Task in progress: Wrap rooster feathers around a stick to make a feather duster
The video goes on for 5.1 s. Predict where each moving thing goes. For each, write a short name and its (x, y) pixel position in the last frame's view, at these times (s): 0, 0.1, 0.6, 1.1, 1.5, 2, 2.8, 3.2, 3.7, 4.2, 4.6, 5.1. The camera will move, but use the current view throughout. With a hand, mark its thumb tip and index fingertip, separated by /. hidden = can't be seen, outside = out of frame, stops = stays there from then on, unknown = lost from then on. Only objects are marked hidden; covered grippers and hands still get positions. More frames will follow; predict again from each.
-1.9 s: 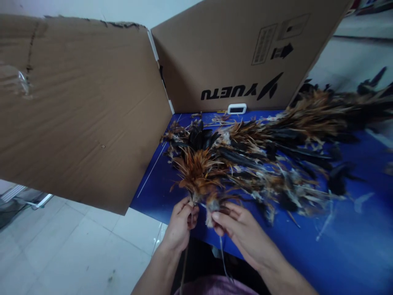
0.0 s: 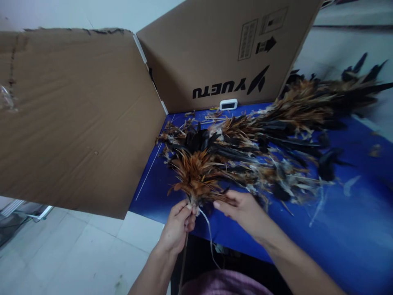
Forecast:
feather duster on a stick: (195, 173) (193, 173) (179, 169) (160, 171) (158, 173) (180, 173) (210, 168) (215, 168) (218, 170) (198, 182) (157, 173) (136, 175)
white binding string: (210, 233) (209, 235) (199, 231) (186, 228) (183, 227) (194, 229) (213, 238) (216, 240) (216, 241) (205, 237) (178, 226) (162, 220)
brown feather with pale base: hidden hidden hidden hidden (207, 170) (203, 178) (195, 195) (193, 193) (193, 192) hidden hidden hidden
left hand: (196, 205)/(194, 211) (194, 204)/(192, 210) (182, 200)/(179, 205) (166, 202)/(164, 206) (164, 204)/(162, 209) (181, 200)/(180, 205) (203, 207)/(207, 208) (206, 209)/(210, 211) (210, 210)/(210, 214) (194, 206)/(195, 212) (157, 203)/(159, 211) (141, 204)/(142, 210)
right hand: (215, 202)/(216, 203) (225, 199)/(224, 197) (253, 212)/(253, 218) (211, 182)/(205, 184) (210, 170)/(210, 175) unknown

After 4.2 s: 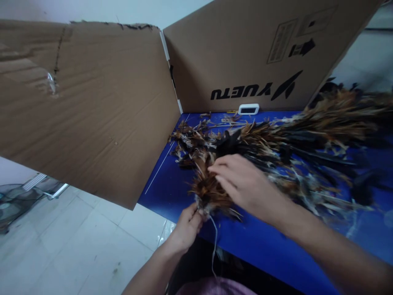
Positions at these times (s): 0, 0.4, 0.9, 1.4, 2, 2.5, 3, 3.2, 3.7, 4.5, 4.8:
feather duster on a stick: (212, 184) (172, 170) (150, 169) (187, 161) (205, 168) (209, 167) (214, 157) (212, 158) (199, 166) (182, 165) (184, 164)
white binding string: (216, 241) (189, 226) (173, 216) (203, 227) (225, 244) (222, 242) (217, 234) (214, 234) (204, 232) (194, 225) (195, 227)
long dark brown feather: hidden hidden hidden (211, 186) (238, 216) (235, 218) (231, 207) (228, 208) (213, 208) hidden hidden
white and tan feather: hidden hidden hidden hidden hidden hidden hidden hidden hidden (227, 158) (234, 166)
left hand: (206, 208)/(205, 214) (170, 199)/(170, 207) (153, 198)/(153, 203) (187, 192)/(186, 198) (208, 201)/(204, 206) (209, 200)/(204, 206) (212, 187)/(208, 191) (207, 188)/(204, 190) (196, 193)/(193, 199) (182, 192)/(179, 200) (187, 193)/(183, 197)
right hand: (221, 177)/(209, 174) (195, 159)/(192, 159) (173, 152)/(175, 149) (201, 184)/(208, 186) (219, 201)/(220, 206) (221, 204)/(215, 205) (216, 181)/(208, 179) (213, 185)/(206, 182) (196, 186)/(193, 185) (230, 163)/(228, 163) (238, 166)/(241, 168)

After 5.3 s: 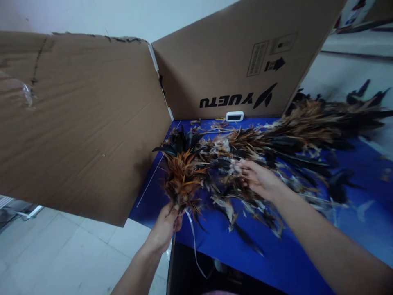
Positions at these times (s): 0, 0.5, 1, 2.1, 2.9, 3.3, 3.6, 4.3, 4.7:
feather duster on a stick: (182, 176) (195, 179) (237, 209) (240, 204) (240, 189) (243, 188) (244, 189) (214, 169) (213, 166)
white binding string: (195, 243) (199, 248) hidden hidden (210, 253) (211, 253) (212, 254) (211, 246) (210, 244)
fluffy gray feather: (235, 167) (261, 151) (203, 204) (204, 201) hidden hidden hidden hidden hidden
left hand: (183, 203)/(181, 211) (189, 206)/(192, 209) (201, 235)/(207, 225) (203, 225)/(208, 210) (205, 220)/(211, 214) (208, 223)/(213, 219) (211, 222)/(216, 218) (206, 196)/(203, 201) (207, 197)/(202, 199)
right hand: (240, 164)/(235, 167) (264, 149)/(264, 148) (206, 196)/(205, 202) (212, 204)/(211, 206) (206, 214)/(208, 210) (209, 206)/(213, 214) (209, 206)/(211, 212) (237, 224)/(234, 219) (250, 202)/(245, 204)

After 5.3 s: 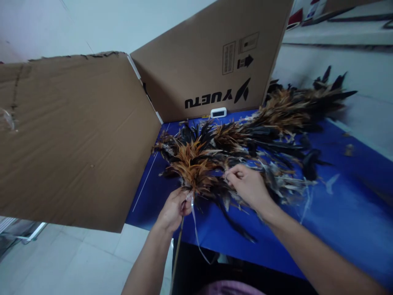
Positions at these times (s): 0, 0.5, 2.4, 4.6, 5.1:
feather duster on a stick: (194, 166) (201, 165) hidden (241, 216) (285, 287)
white binding string: (196, 234) (198, 234) hidden hidden (227, 258)
small brown feather: (221, 176) (215, 186) hidden hidden hidden
right hand: (227, 173)/(226, 175) (211, 190)/(213, 192) (220, 212)/(226, 226) (232, 255)/(230, 270) (221, 239)/(226, 243)

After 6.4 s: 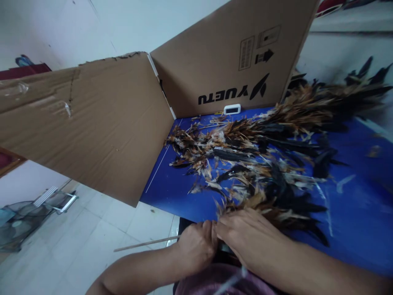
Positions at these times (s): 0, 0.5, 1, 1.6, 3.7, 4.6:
feather duster on a stick: (255, 209) (260, 242) (204, 176) (212, 179) (229, 178) (227, 173)
white binding string: (233, 279) (218, 220) (212, 216) (204, 221) hidden (217, 218)
left hand: (210, 240)/(215, 236) (224, 258)/(218, 232) (185, 202)/(187, 210) (199, 203)/(199, 212) (206, 207)/(209, 193) (214, 197)/(214, 205)
right hand: (230, 237)/(222, 241) (215, 206)/(218, 208) (223, 217)/(221, 221) (205, 212)/(199, 210) (217, 202)/(211, 202) (216, 199)/(212, 201)

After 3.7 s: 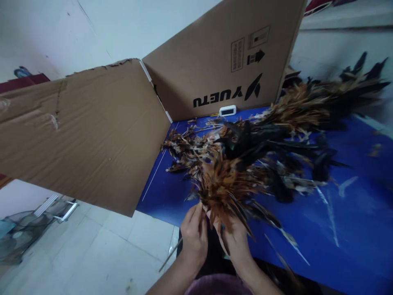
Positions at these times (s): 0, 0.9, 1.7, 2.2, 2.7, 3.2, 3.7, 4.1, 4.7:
feather duster on a stick: (224, 184) (222, 180) (208, 179) (196, 173) (212, 180) (208, 181) (199, 180) (181, 173) (153, 172)
white binding string: hidden (213, 229) (207, 218) (211, 228) (230, 263) (218, 247) (207, 233) (200, 224) (174, 219)
slender brown feather: (270, 220) (270, 220) (270, 220) (265, 212) (210, 211) (203, 204) (196, 203) hidden hidden
left hand: (202, 216)/(204, 202) (208, 207)/(210, 215) (196, 206)/(197, 215) (189, 200)/(193, 205) (202, 205)/(204, 216) (198, 207)/(200, 219) (192, 209)/(194, 218) (176, 199)/(175, 211) (156, 199)/(156, 208)
right hand: (213, 211)/(207, 211) (211, 208)/(208, 209) (217, 229)/(211, 233) (285, 222)/(286, 226) (206, 212)/(210, 220) (201, 209)/(203, 215) (195, 208)/(196, 213) (207, 213)/(199, 206) (210, 171)/(205, 171)

